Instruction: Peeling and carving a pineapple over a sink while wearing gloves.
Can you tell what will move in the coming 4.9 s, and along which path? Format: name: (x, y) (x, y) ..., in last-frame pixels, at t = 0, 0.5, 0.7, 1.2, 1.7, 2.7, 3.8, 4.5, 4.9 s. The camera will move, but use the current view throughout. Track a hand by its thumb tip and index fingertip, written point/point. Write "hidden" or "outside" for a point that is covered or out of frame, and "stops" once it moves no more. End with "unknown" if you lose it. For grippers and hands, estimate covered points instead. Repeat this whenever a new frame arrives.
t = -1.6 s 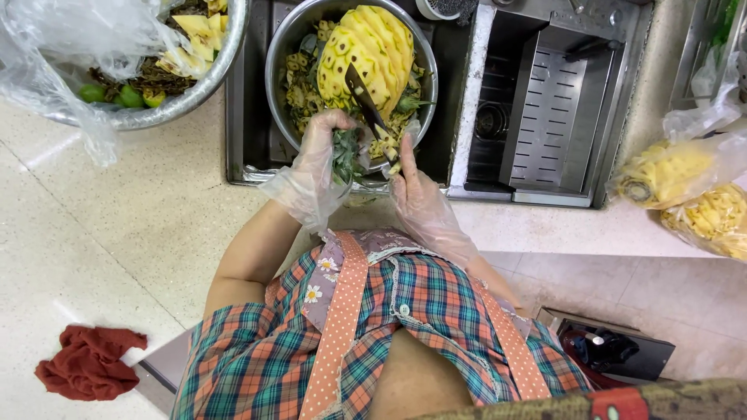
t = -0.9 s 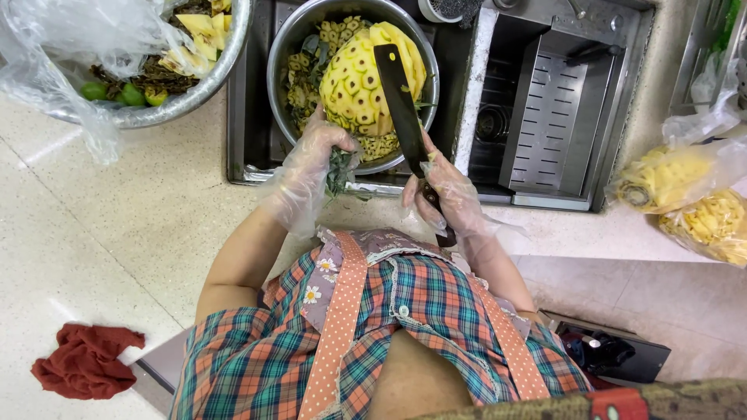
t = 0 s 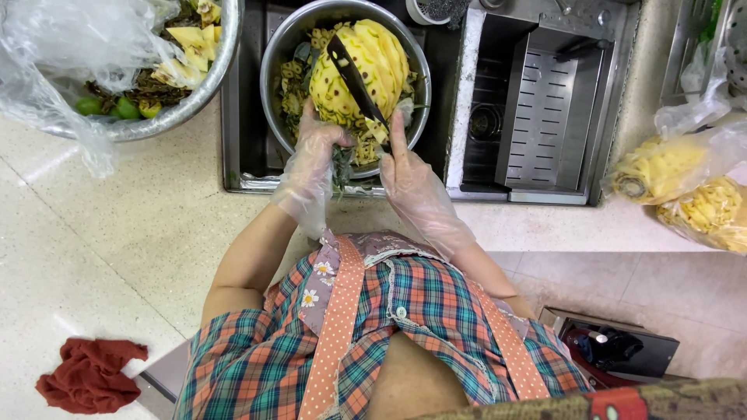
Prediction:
peeled pineapple with leafy crown: (360, 75) (357, 81) (363, 90) (356, 79) (359, 89) (364, 97) (358, 107) (361, 111) (373, 111)
long dark-bladed knife: (369, 107) (399, 126) (400, 124) (386, 129) (402, 129) (376, 77) (432, 113) (400, 117) (432, 136)
left hand: (343, 140)/(311, 99) (340, 147)/(308, 79) (352, 151)/(322, 82) (342, 142)/(309, 72) (336, 152)/(303, 83) (341, 156)/(310, 92) (363, 155)/(334, 98) (360, 150)/(328, 94) (365, 152)/(348, 92)
right hand: (384, 157)/(403, 109) (417, 159)/(413, 123) (421, 147)/(408, 112) (402, 181)/(418, 132) (413, 156)/(412, 118) (393, 123)/(415, 77) (444, 142)/(424, 135) (418, 135)/(401, 115) (440, 171)/(436, 139)

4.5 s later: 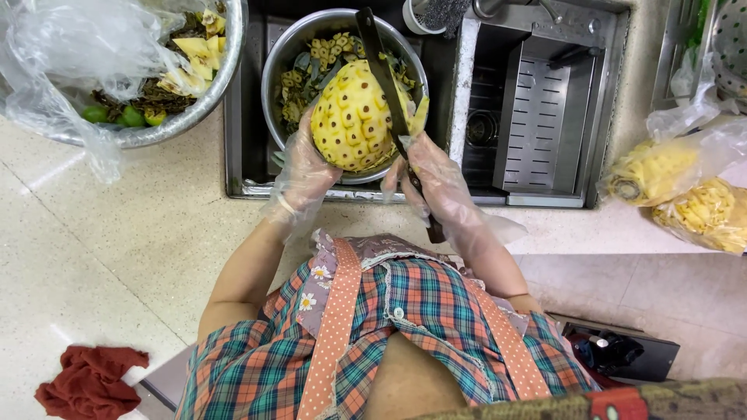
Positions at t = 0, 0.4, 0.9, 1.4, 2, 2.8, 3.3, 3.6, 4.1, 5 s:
peeled pineapple with leafy crown: (360, 115) (371, 116) (371, 109) (362, 94) (367, 96) (362, 85) (363, 96) stops
long dark-bladed knife: (398, 121) (429, 139) (394, 109) (422, 139) (399, 154) (377, 135) (403, 143) (410, 154) (387, 138) (407, 146)
left hand: (359, 154)/(327, 100) (364, 156)/(348, 98) (371, 152)/(343, 95) (346, 159)/(363, 146) (346, 146)/(380, 148) (347, 137)/(353, 144) (346, 160)/(360, 158) (339, 164)/(345, 171) (338, 156)/(342, 163) (341, 159)/(340, 122)
right hand: (415, 138)/(399, 119) (436, 173)/(433, 142) (407, 156)/(428, 110) (434, 167)/(425, 131) (416, 182)/(400, 148) (385, 183)/(407, 142) (422, 171)/(414, 137) (432, 173)/(410, 163) (407, 189)/(418, 148) (424, 171)/(415, 136)

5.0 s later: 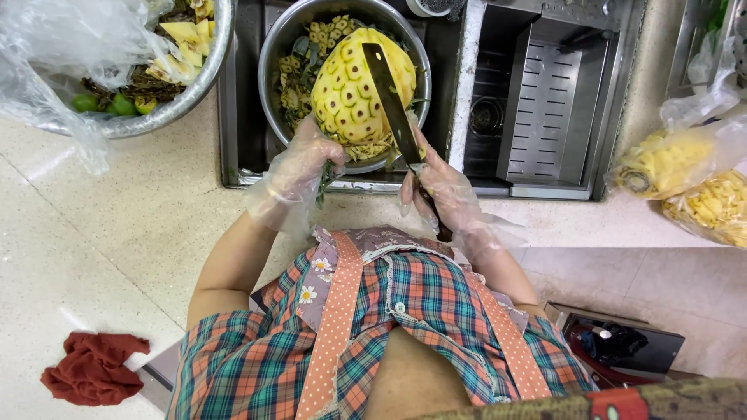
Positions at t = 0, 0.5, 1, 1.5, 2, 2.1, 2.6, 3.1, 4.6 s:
peeled pineapple with leafy crown: (363, 86) (378, 107) (374, 89) (375, 100) (371, 105) (371, 104) (367, 91) (360, 93) (355, 103)
long dark-bladed knife: (404, 135) (408, 138) (393, 134) (406, 121) (403, 120) (408, 127) (390, 130) (363, 80) (415, 131)
left hand: (337, 149)/(336, 110) (342, 165)/(328, 114) (349, 155)/(329, 103) (355, 163)/(340, 97) (354, 159)/(337, 95) (359, 159)/(342, 95) (360, 149)/(331, 88) (351, 148)/(321, 90) (360, 154)/(345, 101)
right hand: (421, 162)/(413, 125) (424, 164)/(414, 129) (408, 191)/(422, 143) (415, 156)/(416, 117) (417, 146)/(408, 115) (423, 154)/(413, 119) (410, 186)/(424, 139) (384, 147)/(405, 90) (433, 153)/(418, 129)

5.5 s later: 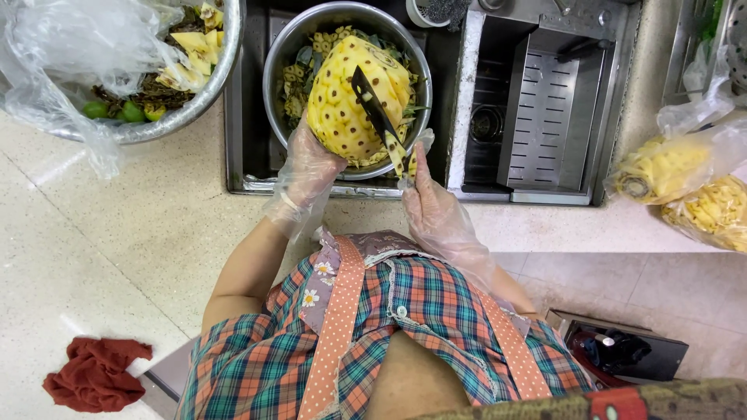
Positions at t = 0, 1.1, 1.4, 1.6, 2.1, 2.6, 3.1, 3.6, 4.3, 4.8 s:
peeled pineapple with leafy crown: (357, 98) (362, 109) (353, 100) (360, 108) (355, 77) (377, 101) (358, 85) (355, 79) (360, 87) (364, 95)
long dark-bladed knife: (385, 131) (408, 130) (386, 128) (387, 99) (405, 148) (397, 139) (374, 139) (374, 129) (354, 87) (430, 126)
left hand: (357, 153)/(337, 95) (356, 145)/(333, 90) (355, 135)/(324, 82) (354, 141)/(330, 93) (337, 148)/(366, 130) (346, 153)/(359, 158) (336, 142)/(347, 148) (327, 142)/(332, 149) (341, 148)/(345, 150) (335, 154)/(336, 155)
right hand: (406, 192)/(421, 142) (430, 154)/(412, 133) (415, 186)/(421, 139) (404, 162)/(416, 112) (425, 179)/(407, 158) (413, 167)/(391, 151) (392, 192)/(407, 146) (395, 187)/(402, 144) (381, 148)/(387, 121) (431, 164)/(421, 147)

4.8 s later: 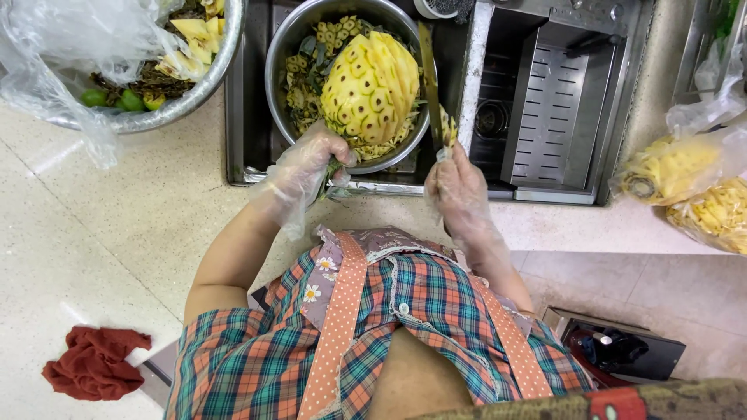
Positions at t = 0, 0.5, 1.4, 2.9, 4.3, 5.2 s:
peeled pineapple with leafy crown: (369, 89) (380, 98) (372, 94) (373, 98) (370, 97) (347, 80)
long dark-bladed knife: (435, 121) (407, 140) (410, 157) (401, 136) (413, 125) (380, 114)
left hand: (339, 148)/(340, 149) (331, 150)/(341, 159) (340, 155)/(347, 153) (350, 162)/(356, 123) (355, 164)/(347, 99) (334, 142)/(307, 78)
right hand: (436, 160)/(426, 142) (430, 178)/(417, 140) (433, 189)/(417, 154) (415, 164)/(413, 124) (415, 159)/(425, 113) (406, 185)/(428, 131)

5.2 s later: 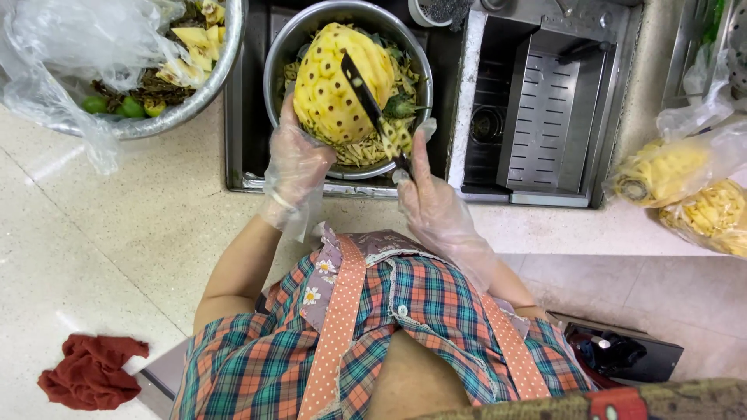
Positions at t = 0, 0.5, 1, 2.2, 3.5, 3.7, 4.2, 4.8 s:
peeled pineapple with leafy crown: (343, 84) (361, 91) (368, 104) (357, 104) (356, 102) (356, 101) (347, 97) (348, 97)
long dark-bladed knife: (376, 117) (375, 118) (391, 101) (414, 144) (377, 114) (368, 76) (402, 136) (378, 120)
left hand: (331, 145)/(304, 81) (341, 148)/(315, 91) (342, 154)/(319, 93) (359, 143)/(338, 96) (356, 134)/(324, 88) (356, 136)/(328, 92) (344, 133)/(315, 85) (339, 132)/(310, 87)
right hand: (402, 187)/(423, 133) (393, 176)/(416, 130) (417, 153)/(412, 113) (439, 181)/(422, 144) (393, 176)/(411, 122) (389, 144)/(410, 89) (419, 162)/(411, 133) (398, 183)/(414, 131)

